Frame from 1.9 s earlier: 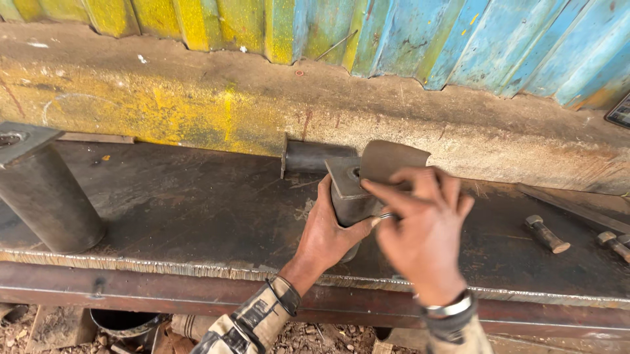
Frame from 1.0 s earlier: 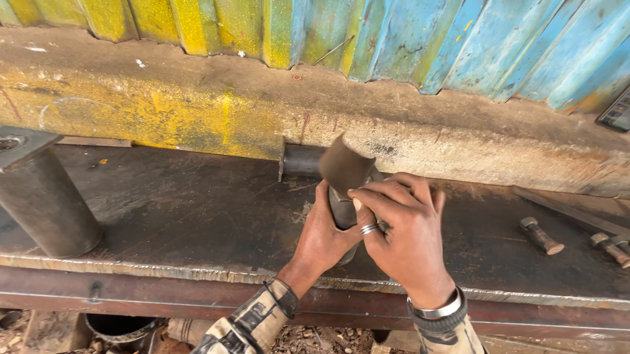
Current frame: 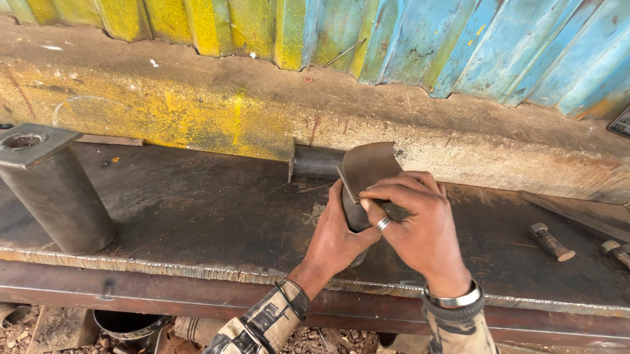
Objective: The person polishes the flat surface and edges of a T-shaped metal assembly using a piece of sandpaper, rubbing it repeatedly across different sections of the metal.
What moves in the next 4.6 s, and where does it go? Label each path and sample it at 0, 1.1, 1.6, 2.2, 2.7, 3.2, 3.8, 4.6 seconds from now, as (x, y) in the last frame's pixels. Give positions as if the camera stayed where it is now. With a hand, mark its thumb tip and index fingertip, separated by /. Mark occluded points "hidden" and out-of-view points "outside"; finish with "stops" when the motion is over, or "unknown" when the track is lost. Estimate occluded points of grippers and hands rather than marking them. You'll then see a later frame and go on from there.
piece of sandpaper: (370, 167) (382, 164) (398, 162) (398, 161) (375, 161) (391, 169) (389, 172) (366, 171)
right hand: (370, 208)/(366, 194) (342, 231)/(373, 198) (356, 224)/(386, 193) (356, 222)/(386, 191) (345, 241)/(374, 200) (360, 233)/(389, 199) (365, 233)/(394, 200) (353, 243)/(384, 207)

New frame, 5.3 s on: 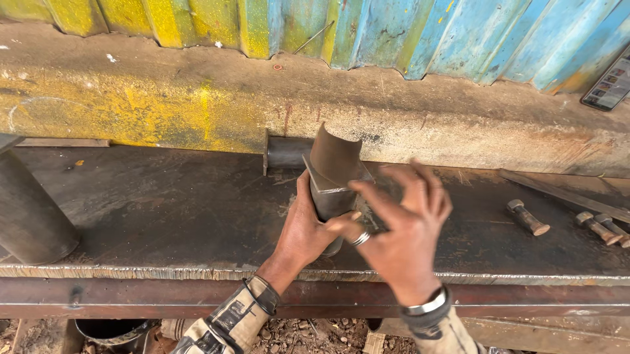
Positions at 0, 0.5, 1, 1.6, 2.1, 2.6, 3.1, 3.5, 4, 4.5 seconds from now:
piece of sandpaper: (335, 157) (339, 157) (340, 160) (328, 159) (343, 154) (343, 158) (346, 156) (343, 146) (348, 153) (348, 150)
right hand: (328, 228)/(358, 189) (325, 228)/(357, 187) (329, 222)/(361, 187) (326, 227)/(355, 191) (330, 211)/(367, 183) (342, 213)/(372, 184) (340, 219)/(372, 180) (342, 209)/(371, 176) (350, 219)/(373, 181) (354, 207)/(374, 174)

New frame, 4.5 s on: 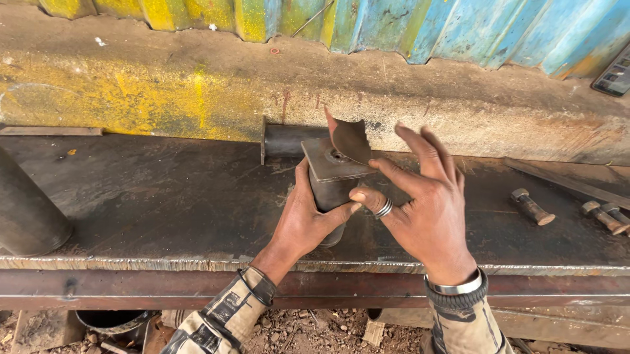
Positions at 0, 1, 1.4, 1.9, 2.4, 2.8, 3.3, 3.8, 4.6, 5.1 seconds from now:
piece of sandpaper: (348, 141) (430, 140) (402, 136) (392, 146) (381, 148) (369, 146) (386, 151) (392, 185) (405, 177) (374, 188)
right hand: (355, 201)/(376, 167) (439, 142)/(451, 116) (405, 172)/(381, 156) (392, 188)/(365, 173) (398, 182)/(360, 173) (392, 191)/(356, 179) (400, 182)/(372, 166) (380, 186)/(394, 170) (386, 169)/(396, 158) (374, 178)/(377, 161)

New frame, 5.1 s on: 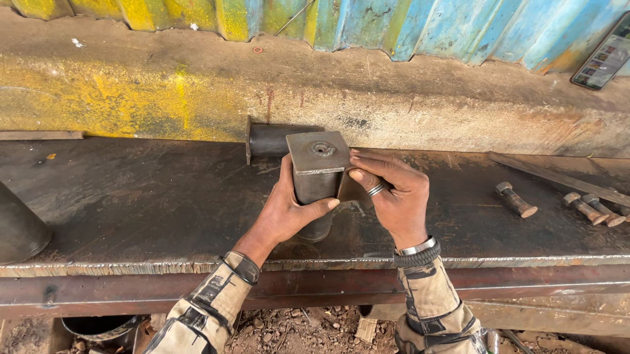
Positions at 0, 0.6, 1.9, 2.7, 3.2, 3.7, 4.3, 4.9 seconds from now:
piece of sandpaper: (352, 183) (355, 189) (349, 189) (381, 193) (349, 188) (350, 189) (348, 191) (361, 193)
right hand: (352, 173)/(355, 156) (354, 177)/(355, 163) (340, 178)/(352, 169) (372, 187)/(371, 176) (347, 176)/(354, 161) (348, 173)/(354, 163) (347, 175)/(353, 162) (356, 183)/(366, 175)

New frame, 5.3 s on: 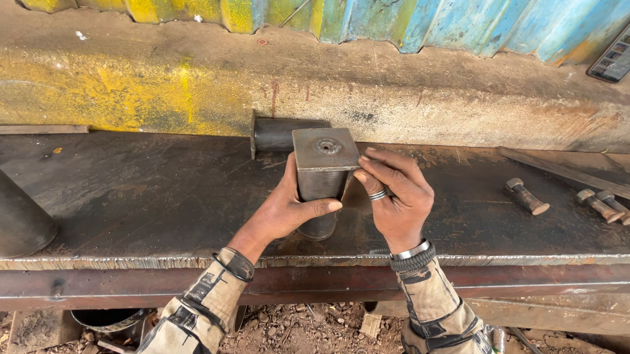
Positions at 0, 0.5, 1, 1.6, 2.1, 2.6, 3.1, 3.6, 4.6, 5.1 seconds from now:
piece of sandpaper: (356, 187) (350, 188) (346, 190) (342, 189) (348, 189) (370, 188) (348, 203) (336, 201) (332, 199) (343, 196)
left hand: (337, 205)/(317, 149) (328, 186)/(307, 144) (313, 178)/(318, 147) (311, 177)/(320, 147) (306, 174)/(320, 147) (289, 170)/(291, 141) (299, 143)/(310, 130) stops
right hand: (357, 174)/(366, 158) (360, 172)/(365, 158) (349, 170)/(356, 157) (355, 154)/(363, 147) (354, 170)/(354, 163) (377, 181)/(378, 169) (351, 174)/(355, 156) (335, 177)/(334, 164) (329, 177)/(333, 163) (330, 176)/(342, 161)

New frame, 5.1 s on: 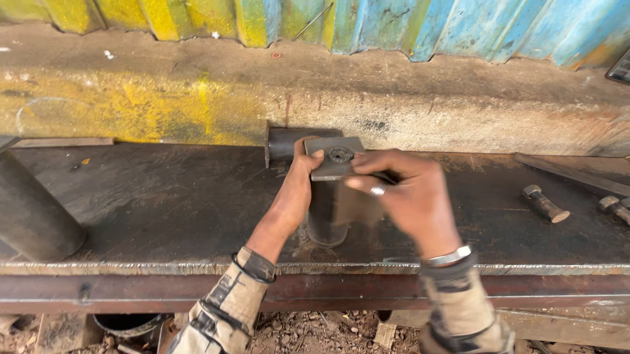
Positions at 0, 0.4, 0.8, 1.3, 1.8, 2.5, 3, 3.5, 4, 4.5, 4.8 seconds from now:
piece of sandpaper: (359, 201) (377, 196) (442, 167) (420, 93) (378, 155) (362, 147) (388, 157) (394, 155) (389, 149) (383, 141) (378, 146)
left hand: (317, 153)/(325, 141) (315, 150)/(323, 138) (313, 149)/(311, 133) (344, 170)/(306, 126) (339, 176)/(311, 128) (350, 193)/(328, 156) (355, 193)/(325, 157) (356, 191)/(322, 154) (358, 193)/(327, 159) stops
right hand: (347, 181)/(359, 167) (382, 174)/(383, 166) (481, 145)/(497, 126) (443, 130)/(455, 101) (384, 179)/(370, 163) (367, 181)/(351, 154) (394, 194)/(368, 162) (391, 196)/(369, 158) (383, 193)/(368, 148) (384, 190)/(366, 144) (382, 181)/(370, 162)

